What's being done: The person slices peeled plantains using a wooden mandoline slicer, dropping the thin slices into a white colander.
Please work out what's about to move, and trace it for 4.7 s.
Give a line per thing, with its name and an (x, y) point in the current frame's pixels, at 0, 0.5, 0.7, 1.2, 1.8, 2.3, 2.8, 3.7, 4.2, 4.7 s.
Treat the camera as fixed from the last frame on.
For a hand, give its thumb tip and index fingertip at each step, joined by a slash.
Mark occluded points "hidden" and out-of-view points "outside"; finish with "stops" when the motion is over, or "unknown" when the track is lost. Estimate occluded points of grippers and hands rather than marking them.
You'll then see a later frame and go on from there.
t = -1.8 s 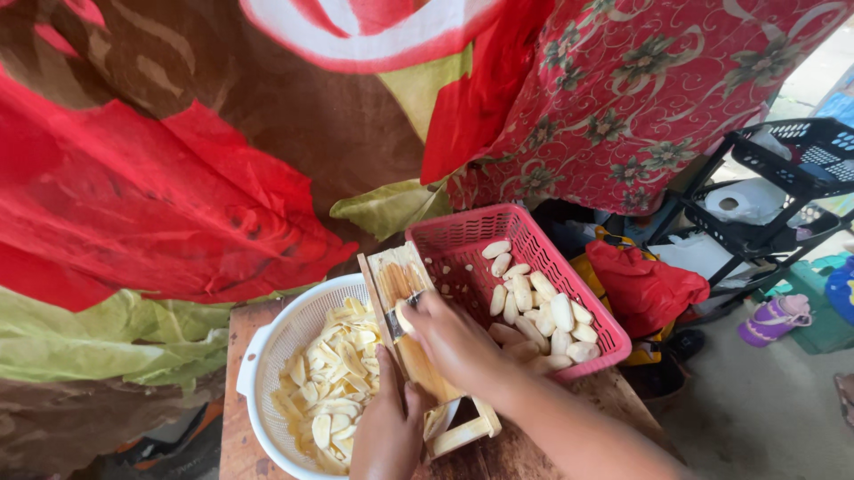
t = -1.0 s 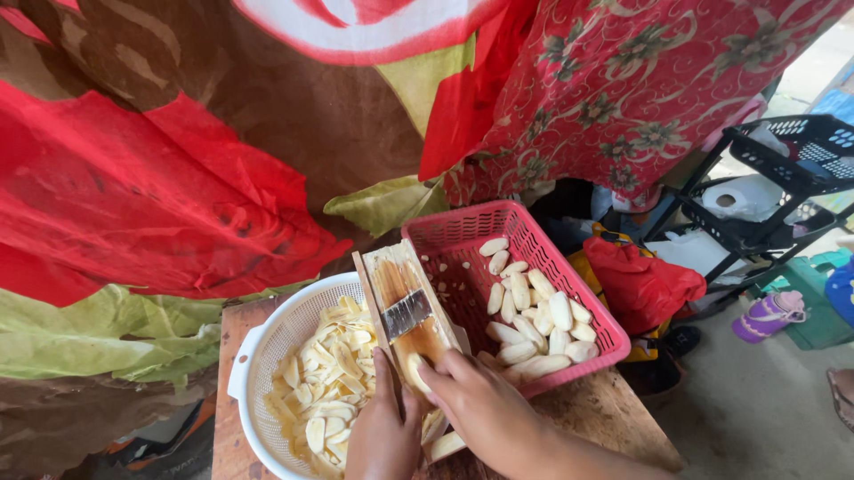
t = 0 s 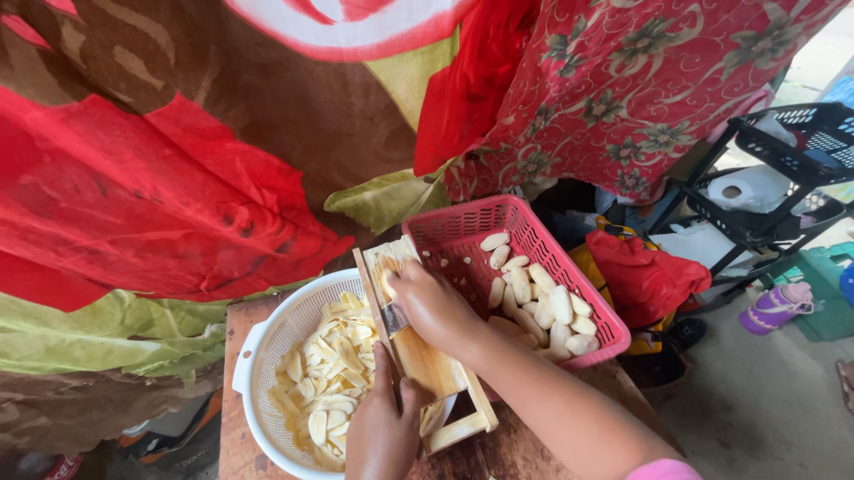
peeled plantain: (391, 283) (389, 266) (402, 315) (388, 275) (414, 349) (398, 316) (392, 277) (403, 334) (395, 302) (416, 346)
right hand: (393, 283)/(401, 292) (390, 259)/(404, 270) (418, 337)/(401, 311) (382, 265)/(401, 281) (426, 373)/(407, 343) (407, 334)/(389, 306) (398, 295)/(384, 274) (407, 348)/(390, 329) (399, 315)/(384, 300) (424, 367)/(404, 342)

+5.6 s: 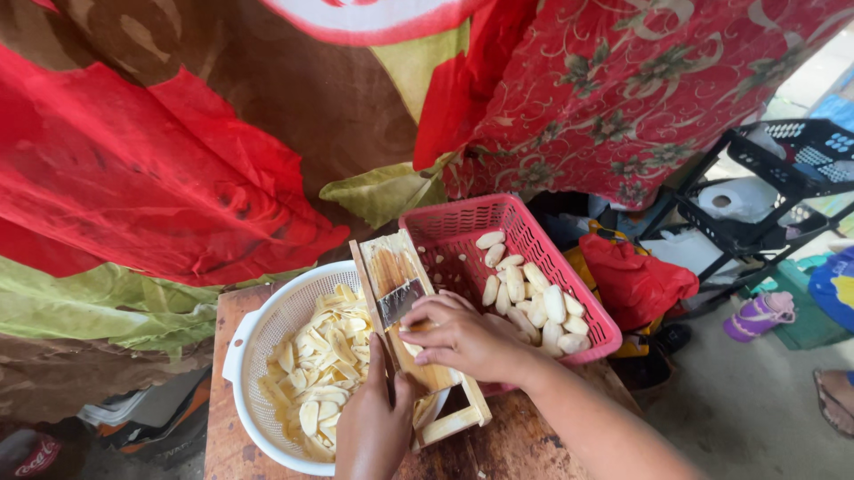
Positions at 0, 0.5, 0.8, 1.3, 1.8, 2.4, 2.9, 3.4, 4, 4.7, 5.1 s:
wooden mandoline slicer: (414, 335) (415, 336) (416, 337) (416, 335) (415, 336) (415, 335) (415, 337) (416, 337) (416, 335) (416, 338) (355, 332)
peeled plantain: (414, 344) (399, 300) (411, 340) (400, 303) (414, 336) (402, 310) (410, 323) (405, 321) (396, 314) (380, 234) hidden
left hand: (403, 378)/(368, 334) (403, 380)/(368, 336) (404, 379)/(369, 335) (404, 380)/(369, 336) (402, 379)/(367, 335) (402, 379)/(369, 334) (402, 378)/(369, 335) (404, 381)/(369, 336) (403, 383)/(370, 337) (404, 381)/(367, 334) (308, 373)/(310, 340)
right hand: (419, 367)/(402, 341) (403, 315)/(390, 295) (418, 357)/(402, 338) (407, 316)/(394, 300) (415, 347)/(404, 329) (407, 317)/(399, 304) (411, 329)/(415, 321) (399, 318)/(399, 313) (403, 318)/(401, 313) (383, 234)/(385, 233) (409, 213)/(398, 202)

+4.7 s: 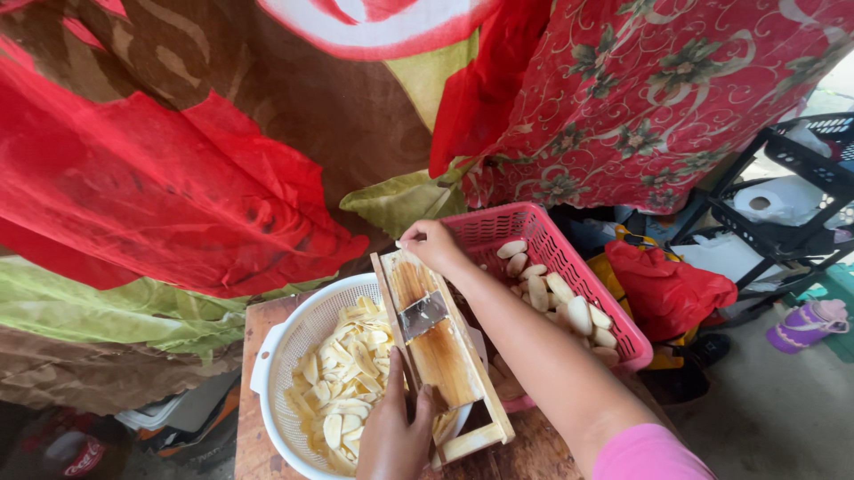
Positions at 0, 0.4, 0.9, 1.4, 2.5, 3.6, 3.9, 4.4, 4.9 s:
wooden mandoline slicer: (438, 349) (377, 344) (366, 341) (422, 353) (433, 349) stops
peeled plantain: (525, 337) (525, 337) (525, 337) (518, 338) (445, 374) (409, 324) (418, 339) (441, 392) (422, 344)
left hand: (426, 393)/(389, 346) (332, 384)/(333, 352) (314, 381)/(323, 348) (408, 398)/(371, 356) (436, 400)/(391, 356) stops
right hand: (403, 244)/(405, 243) (429, 223)/(418, 212) (395, 478)/(360, 464) (524, 335)/(521, 330) (457, 414)/(441, 368) (421, 345)/(408, 314) (432, 367)/(418, 339) (453, 418)/(435, 379) (439, 369)/(418, 336)

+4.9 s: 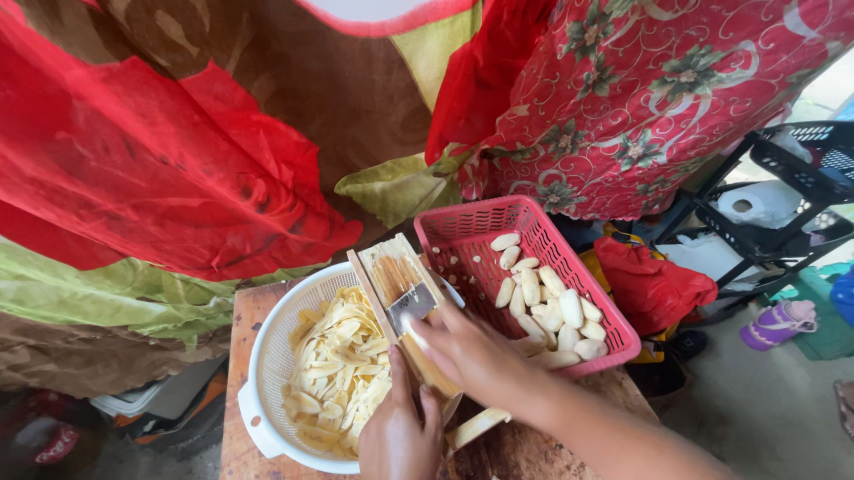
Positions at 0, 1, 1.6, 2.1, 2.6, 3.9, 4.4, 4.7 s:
peeled plantain: (416, 331) (386, 268) (398, 272) (422, 322) (450, 364) (398, 277) (418, 306) (411, 278)
right hand: (433, 356)/(412, 323) (385, 268)/(400, 285) (394, 274)/(399, 276) (428, 345)/(416, 321) (458, 392)/(444, 355) (405, 300)/(387, 267) (432, 310)/(420, 291) (415, 309)/(401, 293)

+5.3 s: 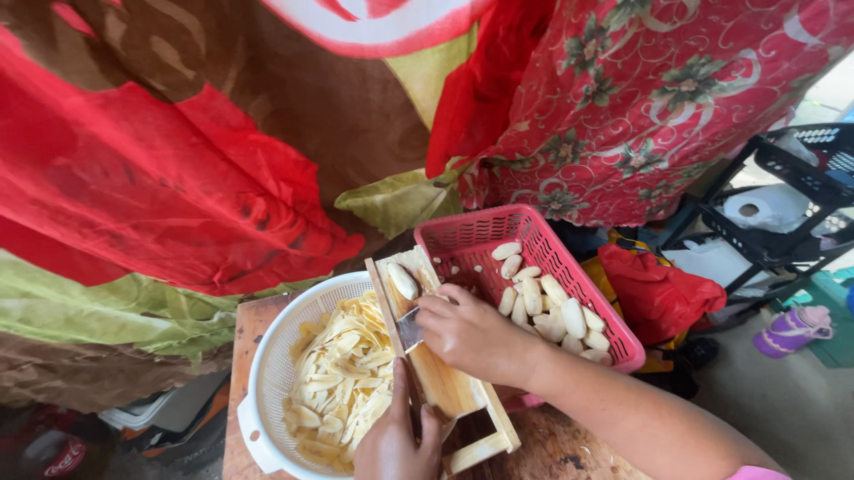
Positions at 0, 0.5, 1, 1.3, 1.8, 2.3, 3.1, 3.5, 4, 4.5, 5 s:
peeled plantain: (403, 281) (393, 293) (438, 378) (430, 360) (415, 307) (415, 319) (434, 358) (414, 298) (437, 370) (415, 303) (432, 356)
right hand: (436, 341)/(432, 332) (389, 294)/(381, 287) (455, 409)/(432, 373) (443, 391)/(421, 355) (422, 330)/(405, 298) (423, 345)/(406, 315) (441, 387)/(423, 350) (419, 319)/(406, 291) (447, 399)/(425, 360) (420, 327)/(406, 297) (439, 384)/(421, 350)

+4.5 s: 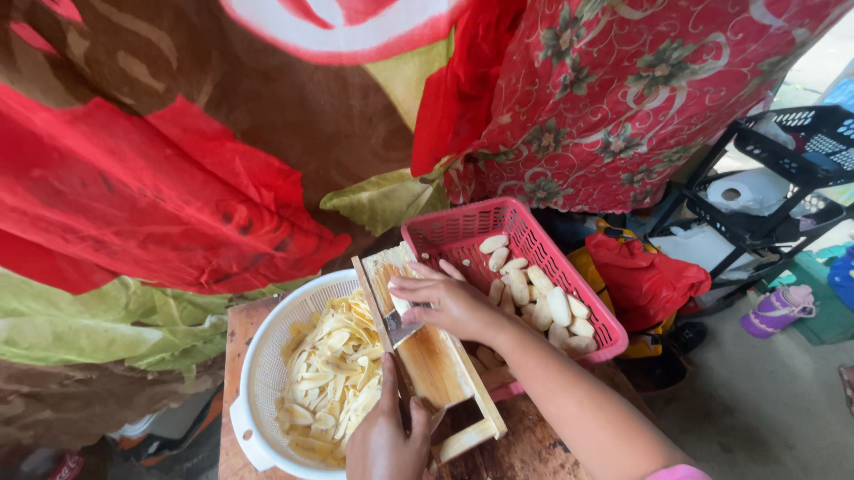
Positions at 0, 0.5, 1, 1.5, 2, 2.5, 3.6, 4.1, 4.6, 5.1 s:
peeled plantain: (402, 299) (419, 350) (408, 317) (412, 339) (419, 325) (420, 344) (405, 326) (423, 339) (409, 327) (421, 356)
right hand: (406, 322)/(392, 293) (425, 376)/(408, 344) (411, 340)/(396, 309) (417, 361)/(402, 333) (424, 348)/(410, 318) (425, 366)/(408, 342) (412, 341)/(395, 325) (429, 357)/(414, 336) (417, 344)/(401, 325) (433, 371)/(414, 354)

